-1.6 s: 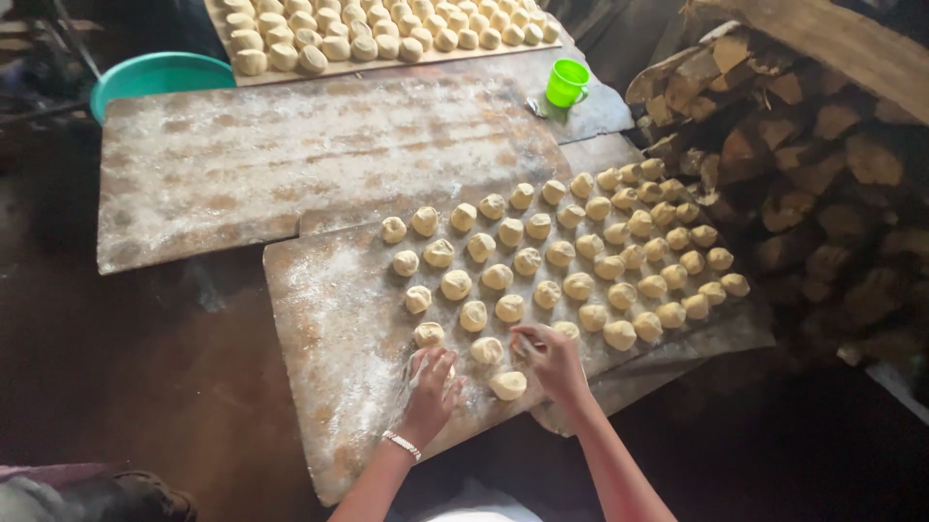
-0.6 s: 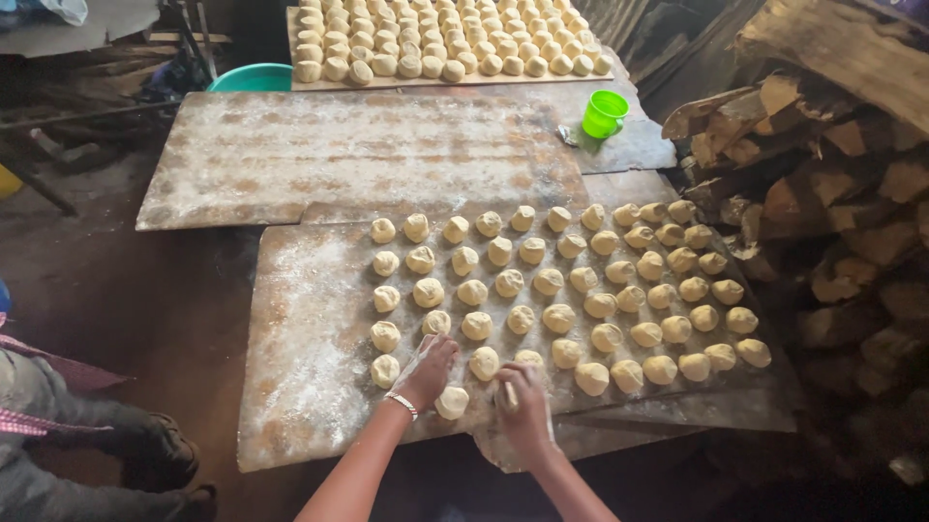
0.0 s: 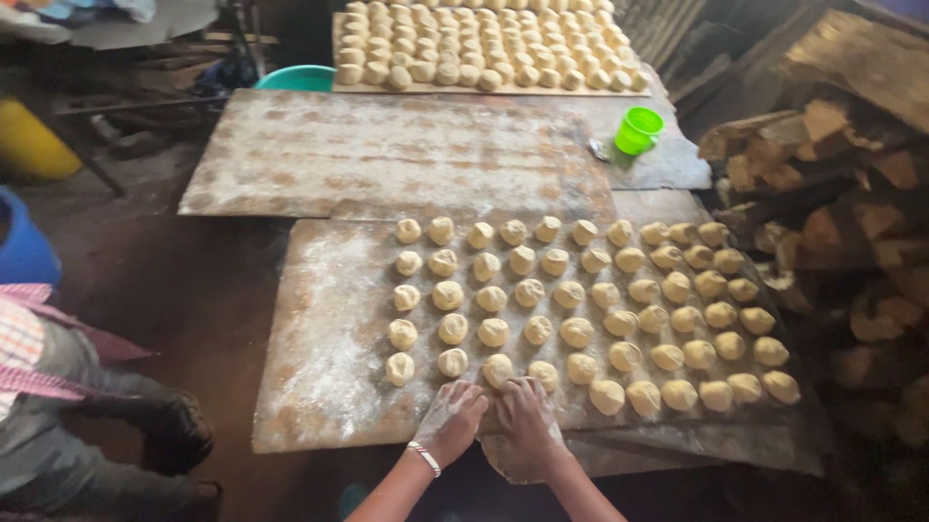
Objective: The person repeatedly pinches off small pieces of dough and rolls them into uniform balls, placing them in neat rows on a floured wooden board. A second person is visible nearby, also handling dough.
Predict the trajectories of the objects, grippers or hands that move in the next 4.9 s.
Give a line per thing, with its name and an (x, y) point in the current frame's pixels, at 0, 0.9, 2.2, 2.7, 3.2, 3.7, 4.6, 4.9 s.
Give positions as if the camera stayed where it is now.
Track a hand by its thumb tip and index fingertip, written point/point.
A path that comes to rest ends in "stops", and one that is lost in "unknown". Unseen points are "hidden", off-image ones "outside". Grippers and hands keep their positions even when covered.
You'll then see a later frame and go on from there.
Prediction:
dough ball: (458, 402) (452, 402) (452, 384) stops
dough piece: hidden hidden hidden (376, 353) (405, 396) (412, 400) (407, 398) (401, 397)
left hand: (482, 412)/(484, 403) (296, 364)/(291, 346) (283, 343)/(287, 330) (342, 348)/(348, 317) (380, 390)/(395, 374) (386, 392)/(393, 382) (308, 327)/(311, 315) (342, 294)/(310, 246)
right hand: (499, 407)/(502, 390) (404, 391)/(403, 374) (351, 262)/(355, 258) (354, 332)/(370, 319) (385, 399)/(375, 383) (393, 393)/(394, 378) (388, 396)/(390, 376) (380, 381)/(384, 361)

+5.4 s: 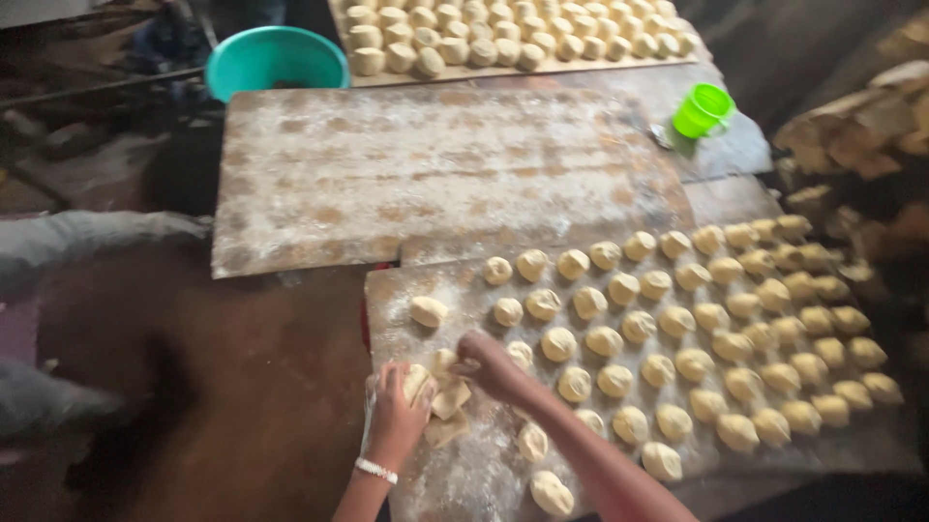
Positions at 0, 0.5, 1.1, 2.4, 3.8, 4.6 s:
dough piece: (453, 360) (455, 325) (457, 285) (448, 279) stops
dough piece: (427, 310) (436, 324) (409, 354) (470, 322) stops
dough piece: (451, 399) (451, 399) (451, 399) (451, 399) (469, 361) (468, 362)
dough piece: (446, 429) (446, 429) (446, 429) (446, 429) (446, 429) (486, 405)
dough piece: (422, 391) (433, 402) (433, 402) (427, 397) (429, 400) (409, 421)
dough piece: (411, 380) (417, 392) (417, 392) hidden hidden (392, 414)
left hand: (430, 384)/(409, 359) (434, 336)/(436, 313) (417, 357)/(405, 342) (439, 405)/(426, 371) (436, 414)/(425, 368) (395, 417)/(408, 389)
right hand: (449, 366)/(459, 356) (468, 282)/(463, 265) (452, 282)/(446, 268) (469, 329)/(459, 304) (479, 363)/(466, 349) (502, 418)/(488, 381)

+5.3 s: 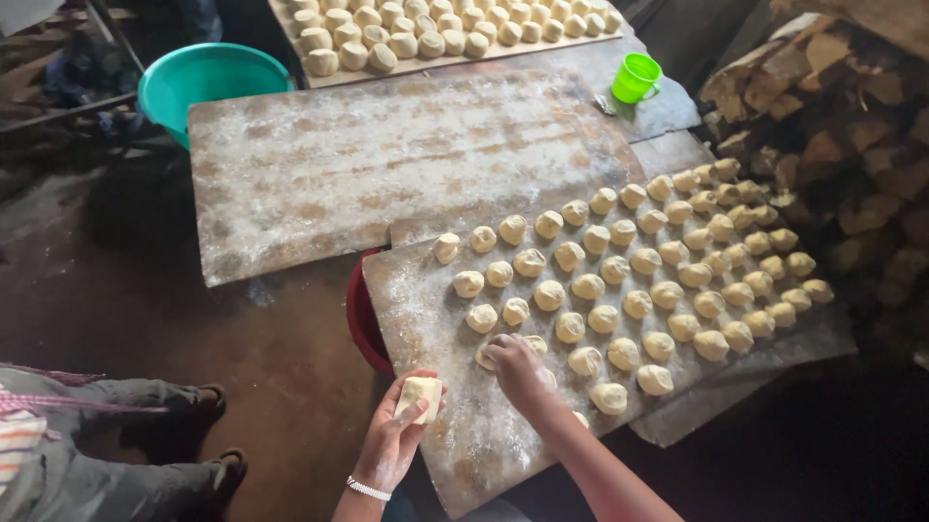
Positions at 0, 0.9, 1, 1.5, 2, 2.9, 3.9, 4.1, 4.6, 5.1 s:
dough piece: (428, 400) (439, 404) (438, 406) (429, 406) (437, 397) (438, 397) (502, 401) (508, 401) (502, 400) (510, 395)
dough piece: (411, 397) (422, 400) (421, 401) (411, 404) (419, 394) (421, 392) (467, 407) (466, 408) (455, 411) (521, 444)
left hand: (425, 401)/(428, 376) (429, 402)/(435, 373) (428, 405)/(434, 376) (421, 406)/(422, 377) (429, 392)/(432, 365) (431, 392)/(436, 367) (476, 417)/(479, 397) (472, 421)/(478, 399) (464, 426)/(467, 402) (509, 454)/(518, 434)
right hand: (493, 361)/(485, 353) (474, 330)/(471, 318) (474, 306)/(472, 283) (456, 284)/(449, 276) (481, 333)/(471, 320) (502, 369)/(480, 348) (506, 421)/(506, 390) (509, 411)/(505, 391) (521, 416)/(500, 384) (517, 462)/(519, 428)

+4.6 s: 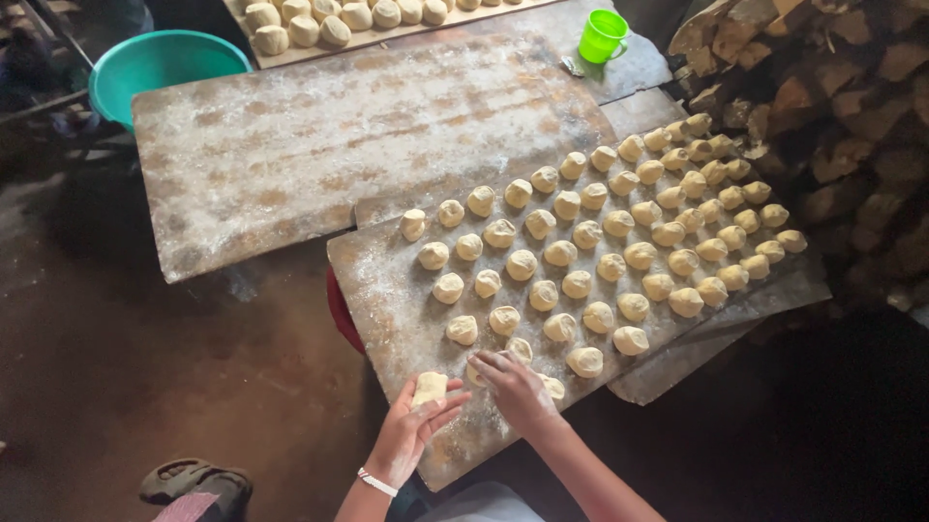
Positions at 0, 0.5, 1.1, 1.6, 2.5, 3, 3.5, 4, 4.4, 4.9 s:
dough piece: (430, 389) (498, 414) (502, 409) (503, 411) (523, 406) (496, 408) stops
left hand: (436, 403)/(440, 379) (485, 426)/(494, 404) (490, 423)/(495, 401) (494, 407)/(493, 398) (528, 404)/(522, 388) (502, 361)/(506, 352) (479, 330)/(483, 312) (474, 324)/(480, 305) (477, 341)/(476, 318) (476, 322)/(477, 309)
right hand: (495, 386)/(471, 357) (492, 432)/(493, 399) (508, 425)/(498, 403) (530, 421)/(515, 399) (545, 409)/(537, 393) (543, 359)/(526, 356) (526, 328)/(499, 322) (522, 323)/(497, 314) (543, 332)/(533, 322) (586, 319)/(577, 309)

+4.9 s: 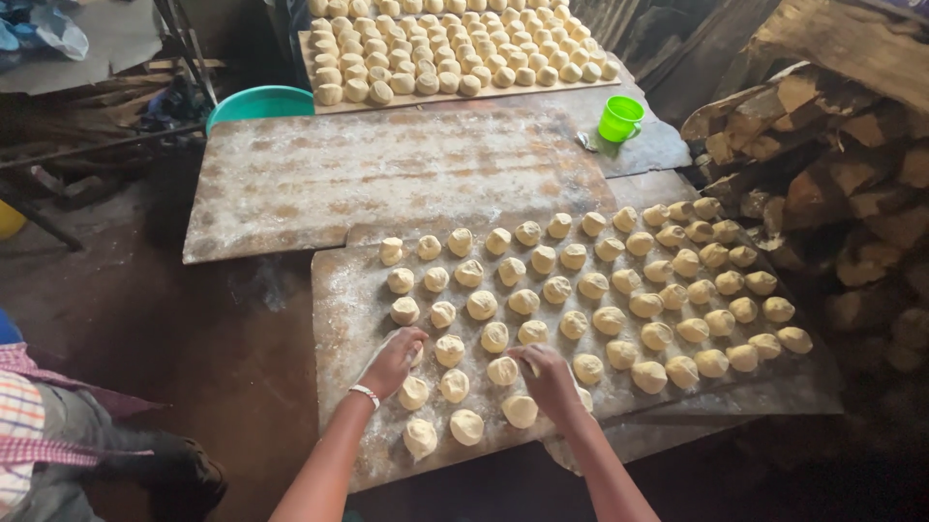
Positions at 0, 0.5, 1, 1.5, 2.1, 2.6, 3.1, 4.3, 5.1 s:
dough piece: hidden hidden hidden hidden hidden hidden hidden (359, 311) (393, 244)
bunch of cut dough pieces: hidden hidden hidden hidden hidden hidden (320, 304) (320, 304) (308, 324)
left hand: (418, 348)/(424, 335) (423, 391)/(424, 382) (417, 416)/(417, 403) (424, 430)/(420, 419) (409, 427)/(403, 415) (299, 384)/(299, 377) (297, 358)/(292, 344) (357, 285)/(350, 257) (349, 338)/(341, 308)
right hand: (517, 363)/(510, 351) (490, 352)/(476, 336) (505, 392)/(491, 365) (508, 394)/(492, 373) (470, 420)/(466, 406) (400, 410)/(396, 403) (346, 370)/(345, 360) (351, 330)/(348, 304) (385, 241)/(383, 237)

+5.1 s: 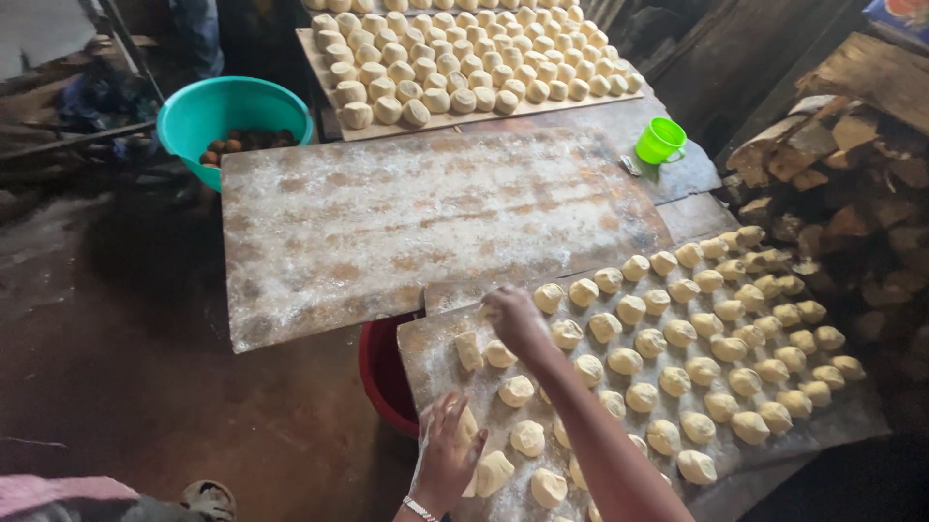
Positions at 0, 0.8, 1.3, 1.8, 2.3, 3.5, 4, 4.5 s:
dough piece: (469, 351) (470, 341) (454, 321) stops
dough piece: (492, 473) (492, 473) (492, 473) (492, 473) (501, 472) (465, 359) stops
bunch of cut dough pieces: (464, 439) (463, 444) (462, 445) (457, 447) (454, 448) (467, 463) (467, 468) (456, 445)
left hand: (483, 434)/(465, 398) (461, 393)/(454, 373) (473, 422)/(466, 403) (467, 424)/(458, 392) (470, 448)/(466, 413) (470, 458)/(471, 421) (470, 458)/(470, 423) (466, 457)/(463, 420)
right hand: (487, 309)/(481, 303) (466, 365)/(475, 337) (454, 320)/(450, 311) (472, 341)/(468, 334) (492, 484)/(493, 464) (473, 361)/(457, 337) (474, 377)/(451, 368) (475, 440)/(479, 409)

